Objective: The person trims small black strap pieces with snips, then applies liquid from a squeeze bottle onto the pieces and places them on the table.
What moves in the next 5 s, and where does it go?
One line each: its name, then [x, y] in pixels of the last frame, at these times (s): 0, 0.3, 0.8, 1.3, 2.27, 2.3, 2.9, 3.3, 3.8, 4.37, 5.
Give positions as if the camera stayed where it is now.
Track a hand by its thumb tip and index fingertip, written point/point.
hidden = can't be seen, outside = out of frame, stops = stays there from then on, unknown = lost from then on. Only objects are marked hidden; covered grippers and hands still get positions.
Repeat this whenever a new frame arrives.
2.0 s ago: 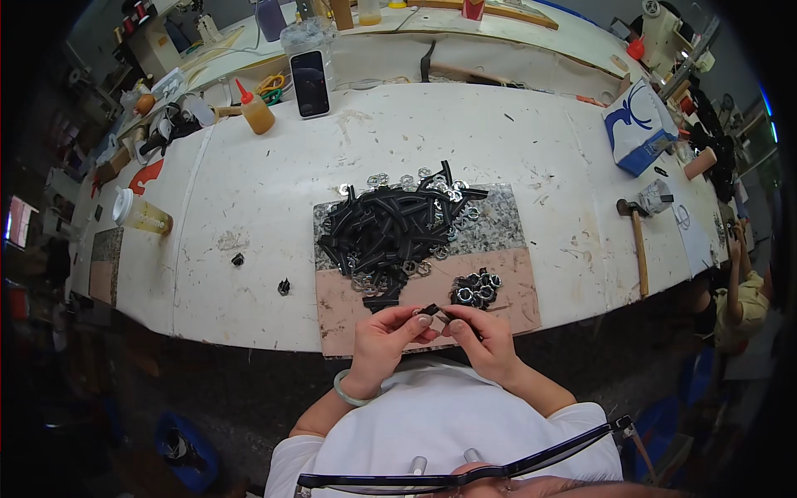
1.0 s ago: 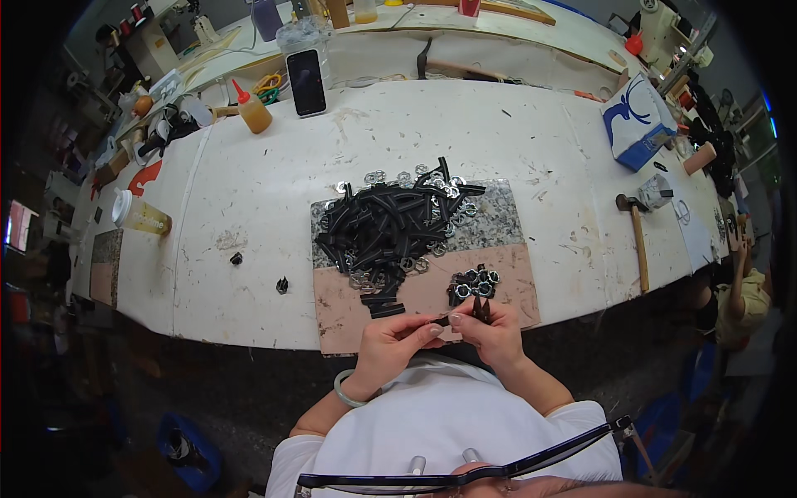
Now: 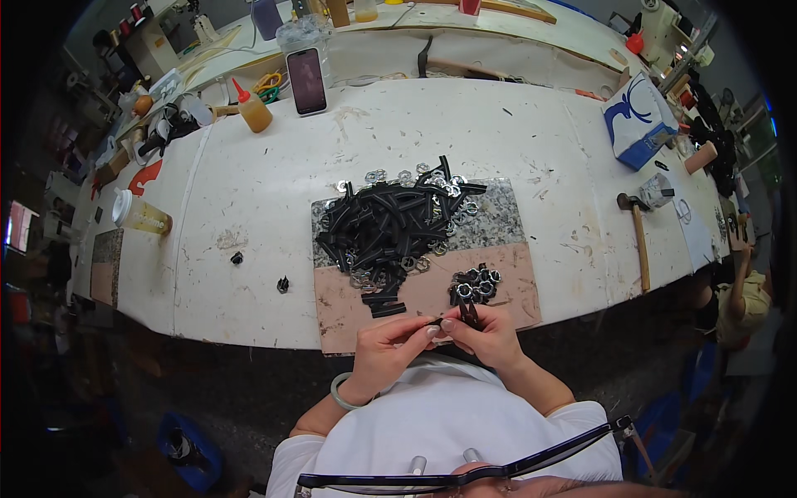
black thread snips: [470, 314] [471, 309] [471, 320] [472, 330] [470, 331] [470, 331] [486, 356] [489, 368] [471, 315] [466, 305] [464, 308]
black strap loop with metal ring: [437, 322] [437, 324] [430, 315] [438, 317] [437, 320] [437, 320] [441, 342] [442, 348] [436, 326] [434, 324] [427, 326]
right hand: [449, 325]/[441, 320] [456, 320]/[445, 322] [460, 323]/[457, 306] [448, 329]/[452, 313] [448, 329]/[446, 318] [448, 329]/[447, 318] [457, 341]/[457, 339] [457, 349]/[457, 348] [454, 326]/[447, 322] [453, 318]/[444, 322] [444, 323]/[437, 318]

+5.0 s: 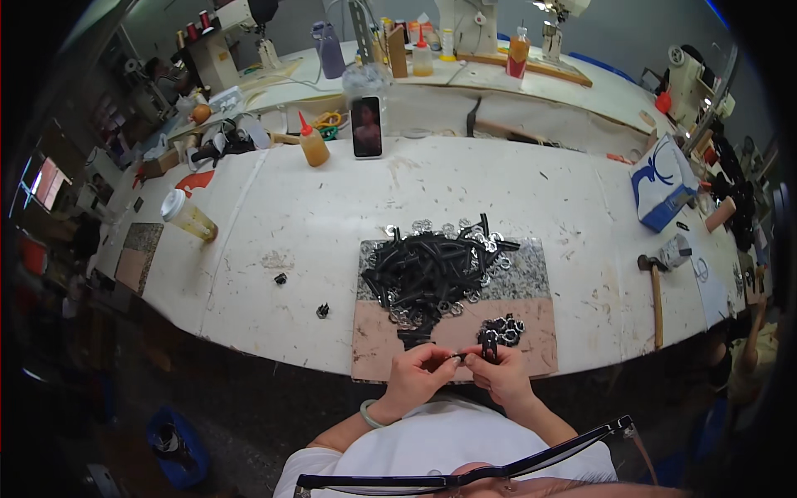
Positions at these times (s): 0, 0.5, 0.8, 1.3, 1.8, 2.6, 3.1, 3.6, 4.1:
black thread snips: [489, 349] [491, 350] [492, 349] [472, 363] [531, 342] [502, 337] [508, 335] [502, 343] [498, 363]
black strap loop with metal ring: [458, 357] [458, 357] [459, 359] [447, 360] [282, 296] [275, 312] stops
black strap loop with metal ring: hidden hidden hidden hidden hidden [484, 329] [479, 331] [471, 348] [464, 343]
left hand: [453, 363]/[452, 358] [452, 364]/[453, 356] [451, 365]/[452, 357] [438, 365]/[440, 357] [289, 301]/[274, 288] [474, 336]/[483, 322] [471, 334]/[472, 324] [465, 353]/[468, 347] [455, 349]/[458, 346]
right hand: [470, 360]/[464, 355] [473, 357]/[467, 357] [476, 359]/[466, 357] [456, 362]/[457, 356] [520, 340]/[523, 328] [500, 340]/[497, 325] [492, 338]/[487, 327] [484, 349]/[478, 340] [483, 361]/[481, 347]

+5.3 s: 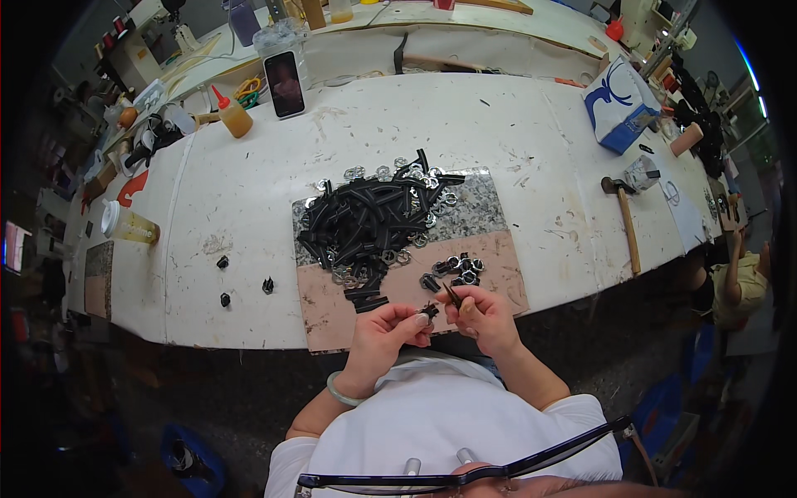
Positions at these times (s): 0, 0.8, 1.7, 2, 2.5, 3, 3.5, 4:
black thread snips: [453, 298] [469, 310] [434, 314] [462, 294] [499, 290] [469, 294] stops
black strap loop with metal ring: [430, 311] [431, 324] [402, 320] [268, 298] stops
black strap loop with metal ring: [430, 283] [430, 283] [430, 283] [430, 283] [430, 283] [428, 286] [430, 301] [434, 308]
left hand: [419, 318]/[424, 314] [425, 331]/[427, 324] [390, 326]/[394, 318] [271, 306]/[267, 298] [288, 304]/[281, 294] [424, 291]/[428, 276] [425, 312]/[429, 294] [428, 318]/[430, 303]
right hand: [457, 302]/[445, 302] [442, 324]/[439, 318] [417, 320]/[418, 315] [439, 296]/[435, 285] [486, 291]/[484, 277] [464, 302]/[464, 283] [446, 305]/[442, 282] [450, 309]/[443, 290]

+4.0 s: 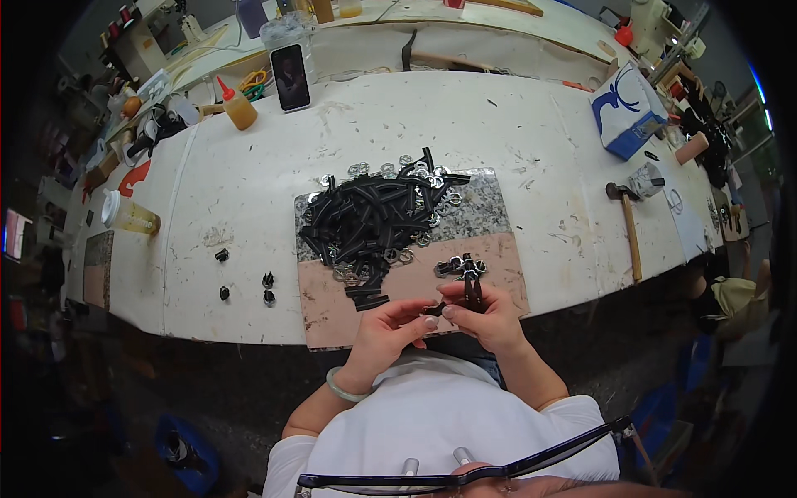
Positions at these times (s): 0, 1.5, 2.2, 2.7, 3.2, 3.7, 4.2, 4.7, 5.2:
black thread snips: [473, 294] [466, 323] [458, 308] [472, 318] [452, 300] [455, 301] [457, 302] [468, 308] [454, 288]
black strap loop with metal ring: [435, 309] [431, 308] [435, 316] [439, 320] [425, 298] [425, 307] [423, 322] [430, 330] [415, 309]
left hand: [428, 319]/[431, 304] [421, 319]/[425, 304] [425, 325]/[431, 312] [428, 328]/[430, 316] [416, 307]/[419, 299] [417, 315]/[421, 306] [421, 326]/[423, 310] [426, 338]/[430, 319] [406, 313]/[410, 307]
right hand: [450, 311]/[444, 291] [447, 322]/[444, 307] [462, 316]/[451, 310] [455, 322]/[450, 313] [453, 313]/[449, 292] [453, 306]/[444, 300] [441, 317]/[434, 311] [441, 320]/[441, 318] [439, 293]/[428, 303]

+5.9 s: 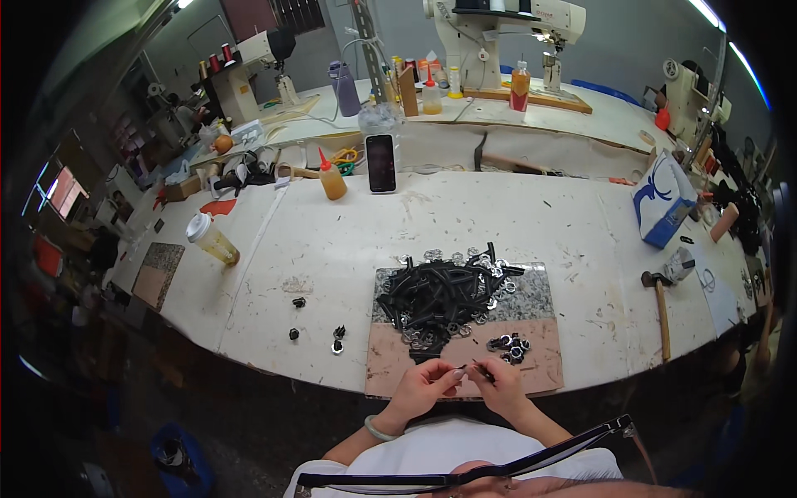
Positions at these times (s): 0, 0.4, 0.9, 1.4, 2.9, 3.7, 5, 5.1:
black thread snips: [484, 372] [516, 370] [512, 353] [497, 342] [498, 375] [496, 376] [494, 386] [496, 385]
black strap loop with metal ring: [460, 371] [326, 319] [308, 330] stops
black strap loop with metal ring: [516, 355] [502, 365] [490, 347] [472, 349] [472, 368] [472, 375] [476, 368] [478, 370]
left hand: [454, 372]/[456, 370] [328, 321]/[322, 318] [460, 351]/[465, 336] [460, 350]/[461, 343] [454, 371]/[461, 360] [458, 382]/[467, 369] stops
right hand: [469, 376]/[476, 366] [513, 376]/[510, 361] [503, 354]/[504, 343] [487, 343]/[475, 344] [477, 381]/[477, 366] stops

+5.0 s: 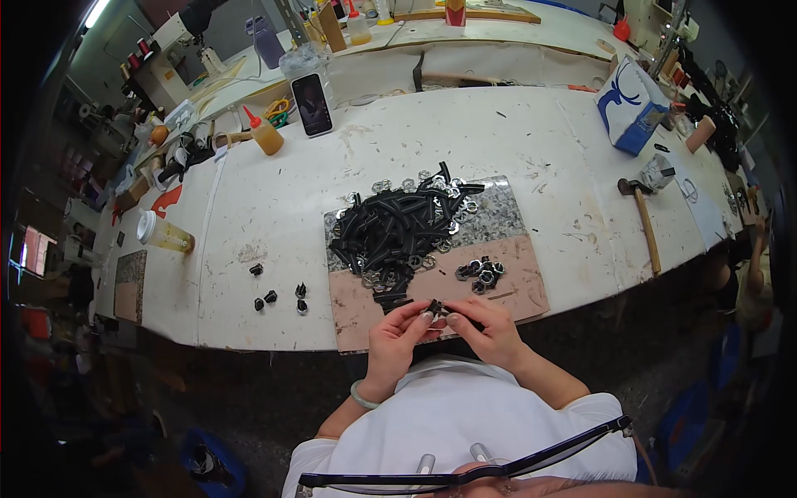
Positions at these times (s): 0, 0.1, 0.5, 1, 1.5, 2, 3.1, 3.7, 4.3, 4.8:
black thread snips: [471, 321] [472, 320] [474, 323] [473, 305] [470, 314] [483, 319] [479, 306] [458, 322] [564, 228] [572, 227]
black strap loop with metal ring: [436, 310] [438, 311] [441, 317] [444, 324] [444, 331] [447, 328] [437, 315] [426, 326] [267, 159] hidden
left hand: [426, 319]/[430, 303] [428, 319]/[432, 305] [430, 324]/[435, 310] [434, 329]/[438, 313] [435, 335]/[427, 308] [440, 336]/[442, 324] [427, 325]/[431, 315] [417, 333]/[422, 325] [263, 168]/[259, 167] [271, 125]/[266, 127]
right hand: [454, 322]/[449, 305] [453, 322]/[448, 306] [454, 324]/[449, 314] [464, 314]/[455, 315] [454, 329]/[447, 322] [459, 324]/[456, 322] [457, 312]/[454, 307] [439, 326]/[441, 322] [562, 230]/[569, 221] [569, 232]/[580, 222]

